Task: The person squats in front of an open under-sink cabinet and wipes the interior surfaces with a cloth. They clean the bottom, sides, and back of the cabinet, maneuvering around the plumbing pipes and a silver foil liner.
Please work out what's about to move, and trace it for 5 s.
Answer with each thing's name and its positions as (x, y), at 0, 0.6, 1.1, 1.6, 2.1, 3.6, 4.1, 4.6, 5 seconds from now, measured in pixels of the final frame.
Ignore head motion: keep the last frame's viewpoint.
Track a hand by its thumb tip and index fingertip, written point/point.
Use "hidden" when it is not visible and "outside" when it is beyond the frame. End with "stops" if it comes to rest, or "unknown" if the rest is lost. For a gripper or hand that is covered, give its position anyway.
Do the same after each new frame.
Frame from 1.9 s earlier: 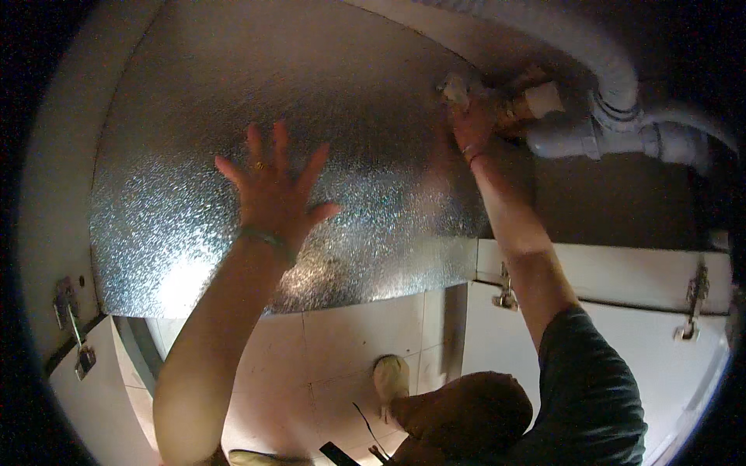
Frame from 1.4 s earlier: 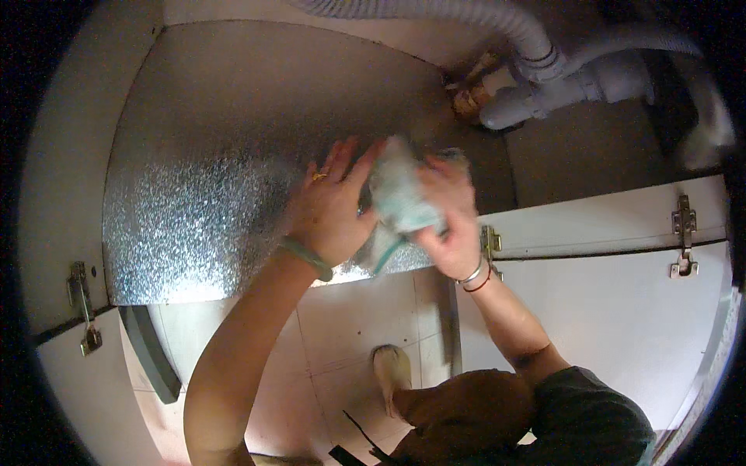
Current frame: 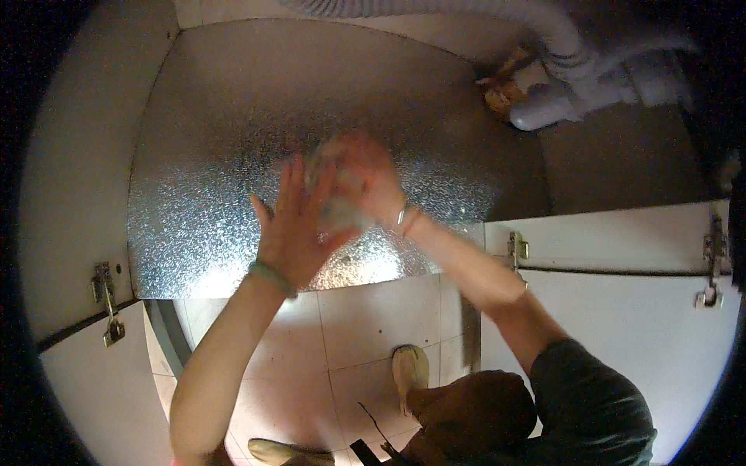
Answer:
white cloth with green stripes: (336, 186) (407, 209) (438, 97) (439, 79) (495, 152) (443, 181) (434, 171) (426, 162) (421, 155)
left hand: (350, 233)/(326, 166) (347, 225)/(335, 184) (346, 228)/(335, 173) (342, 233)/(329, 177) (347, 223)/(334, 168) (337, 225)/(329, 179) (336, 237)/(330, 179) (333, 239)/(324, 184) (323, 229)/(315, 182)
right hand: (329, 190)/(327, 168) (423, 225)/(442, 179) (434, 85)/(449, 74) (436, 85)/(439, 70) (491, 133)/(501, 124) (436, 202)/(442, 172) (512, 140)/(512, 129) (512, 145)/(514, 139) (408, 171)/(414, 163)

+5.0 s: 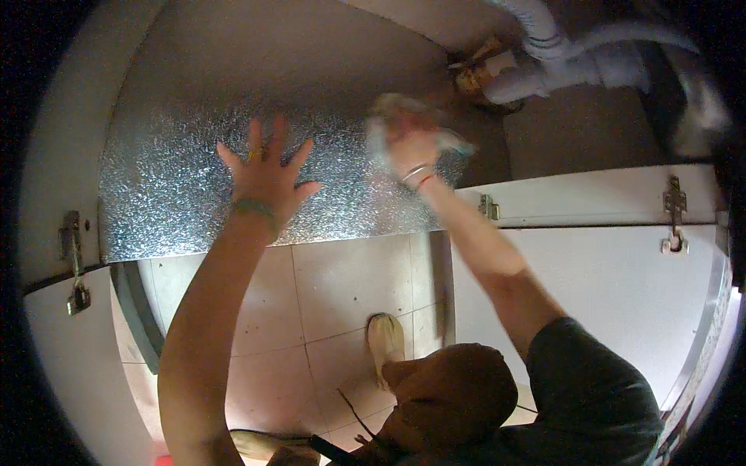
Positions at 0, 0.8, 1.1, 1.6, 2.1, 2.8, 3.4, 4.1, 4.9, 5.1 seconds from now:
white cloth with green stripes: (402, 128) (389, 182) (364, 191) (451, 216) (424, 181) (423, 181) (436, 172) (440, 179) (439, 165) (442, 162)
left hand: (311, 186)/(307, 139) (377, 171)/(364, 180) (305, 146)/(313, 156) (402, 199)/(379, 149) (434, 231)/(434, 195) (420, 241)/(433, 219) (440, 229)/(438, 185) (436, 248)/(434, 207) (445, 218)/(442, 199) (448, 218)/(442, 199)
right hand: (389, 142)/(395, 136) (420, 174)/(423, 145) (410, 169)/(420, 166) (525, 184)/(512, 178) (460, 147)/(492, 141) (434, 128)/(448, 123) (442, 111)/(449, 103) (451, 125)/(460, 126) (451, 133)/(454, 126) (456, 130)/(456, 124)

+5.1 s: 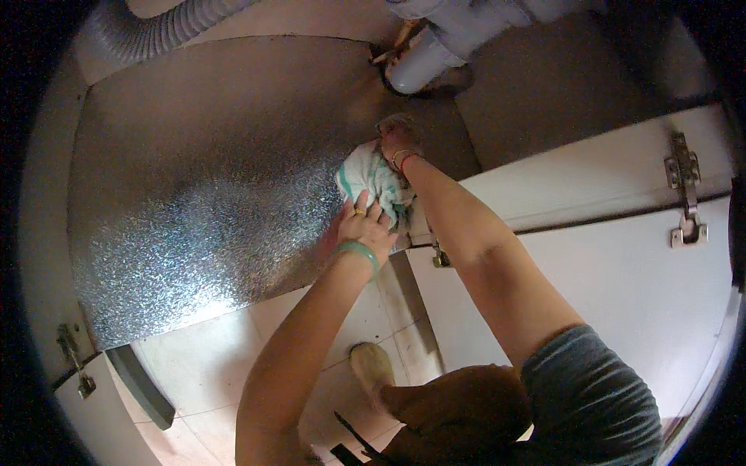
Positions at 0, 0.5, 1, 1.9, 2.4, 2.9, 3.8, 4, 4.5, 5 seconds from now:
white cloth with green stripes: (371, 175) (376, 151) (383, 169) (392, 149) (377, 168) (419, 145) (368, 187) (379, 176) (371, 174) (386, 158)
left hand: (387, 236)/(378, 216) (386, 195)/(384, 179) (384, 226)/(392, 213) (388, 196)/(391, 183) (375, 224)/(375, 202) (404, 174)/(402, 154) (354, 233)/(359, 209) (363, 225)/(367, 202) (367, 214)/(368, 193) (375, 199)/(375, 182)
right hand: (381, 133)/(382, 125) (388, 121)/(393, 113) (387, 130)/(391, 121) (385, 108)/(386, 103) (387, 120)/(391, 114) (423, 106)/(423, 101) (380, 145)/(375, 126) (390, 123)/(387, 106) (394, 139)/(392, 129) (399, 129)/(398, 123)

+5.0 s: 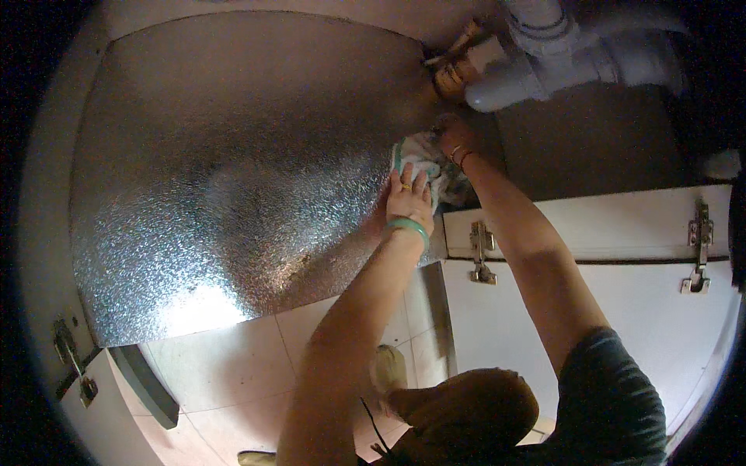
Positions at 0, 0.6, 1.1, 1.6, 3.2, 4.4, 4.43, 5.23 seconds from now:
white cloth with green stripes: (427, 161) (450, 159) (432, 155) (414, 170) (435, 159) (428, 181) (430, 180) (462, 159)
left hand: (419, 203)/(418, 185) (439, 196)/(443, 177) (433, 200)/(434, 181) (424, 225)/(422, 198) (437, 200)/(438, 180) (423, 233)/(426, 210) (424, 226)/(428, 204) (457, 199)/(465, 176)
right hand: (439, 132)/(439, 125) (453, 131)/(456, 123) (428, 105)/(424, 96) (422, 126)/(421, 116) (435, 103)/(433, 98) (434, 131)/(437, 126) (438, 128)/(440, 124) (472, 114)/(471, 113)

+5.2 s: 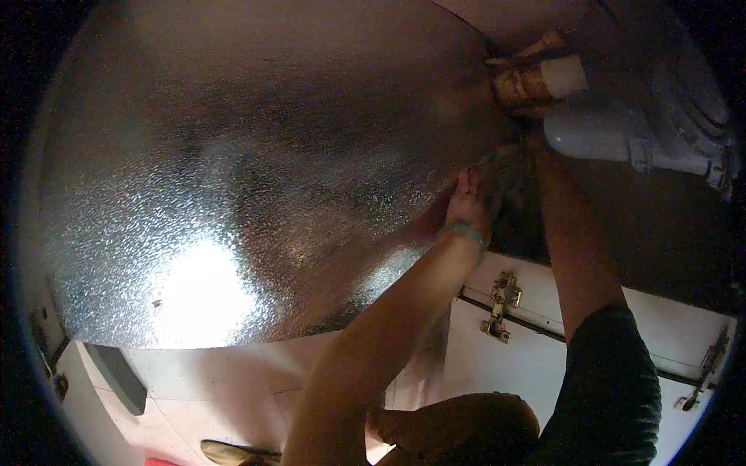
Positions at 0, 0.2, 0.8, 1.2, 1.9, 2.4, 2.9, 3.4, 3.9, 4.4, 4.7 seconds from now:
white cloth with green stripes: (504, 177) (511, 174) (487, 181) (430, 218) (487, 180) (450, 206) (492, 191) (500, 207) (444, 222) (363, 269) (368, 230)
left hand: (490, 224)/(504, 200) (489, 203)/(499, 177) (460, 236)/(472, 212) (383, 272)/(398, 239) (453, 219)/(464, 195) (406, 259)/(414, 237) (369, 219)/(381, 181) (394, 234)/(393, 184) (395, 231)/(407, 177) (313, 316)/(304, 259) (313, 265)/(297, 206)
right hand: (525, 130)/(524, 127) (521, 127)/(520, 125) (503, 145)/(506, 142) (433, 156)/(439, 128) (512, 136)/(516, 123) (487, 175)/(488, 158) (525, 148)/(525, 132) (535, 152)/(534, 135) (442, 196)/(434, 169) (320, 305)/(314, 256) (312, 229)/(302, 194)

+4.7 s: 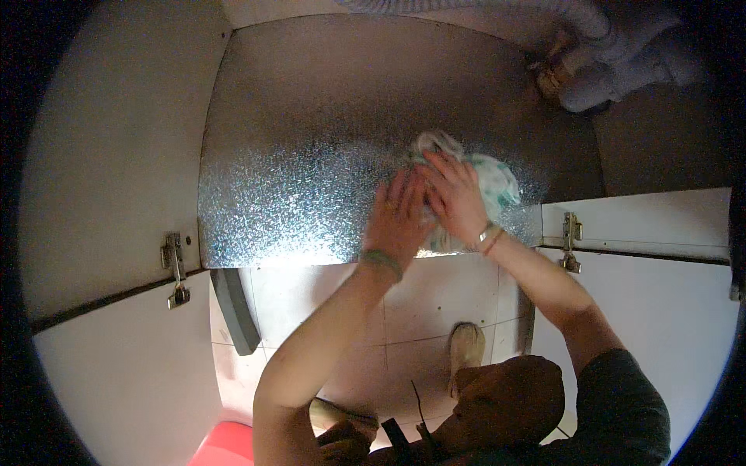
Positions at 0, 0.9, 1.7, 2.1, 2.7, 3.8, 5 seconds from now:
white cloth with green stripes: (464, 184) (328, 204) (301, 198) (313, 200) stops
dark gray whetstone block: (234, 311) (234, 311) (231, 286) (294, 332) (470, 169) (473, 172) (552, 184)
left hand: (428, 218)/(415, 175) (316, 298)/(289, 264) (243, 300)/(217, 287) (293, 356)/(272, 330) (459, 179)/(466, 147) (446, 197)/(439, 154) (446, 202)/(437, 145)
right hand: (427, 189)/(419, 165) (291, 242)/(275, 229) (273, 242)/(259, 234) (301, 280)/(260, 244) (475, 182)/(459, 145) (504, 179)/(497, 148) (575, 181)/(543, 171)

